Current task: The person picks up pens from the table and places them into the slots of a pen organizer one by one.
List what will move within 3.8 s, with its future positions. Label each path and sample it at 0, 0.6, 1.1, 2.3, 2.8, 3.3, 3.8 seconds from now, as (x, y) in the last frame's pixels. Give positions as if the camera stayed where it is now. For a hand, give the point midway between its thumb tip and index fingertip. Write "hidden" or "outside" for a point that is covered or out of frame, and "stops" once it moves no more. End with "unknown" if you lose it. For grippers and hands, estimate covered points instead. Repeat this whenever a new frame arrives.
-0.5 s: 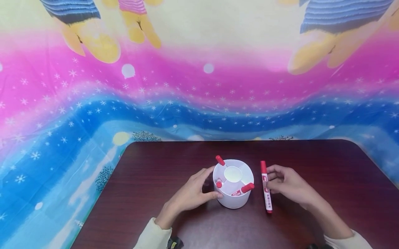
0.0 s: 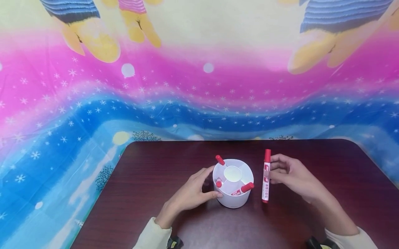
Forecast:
red-capped white marker: (266, 176) (263, 166) (262, 161) (259, 161) (256, 164) (255, 165) (254, 167)
right hand: (268, 169) (267, 158) (265, 154) (264, 154) (263, 156) (261, 157) (260, 158)

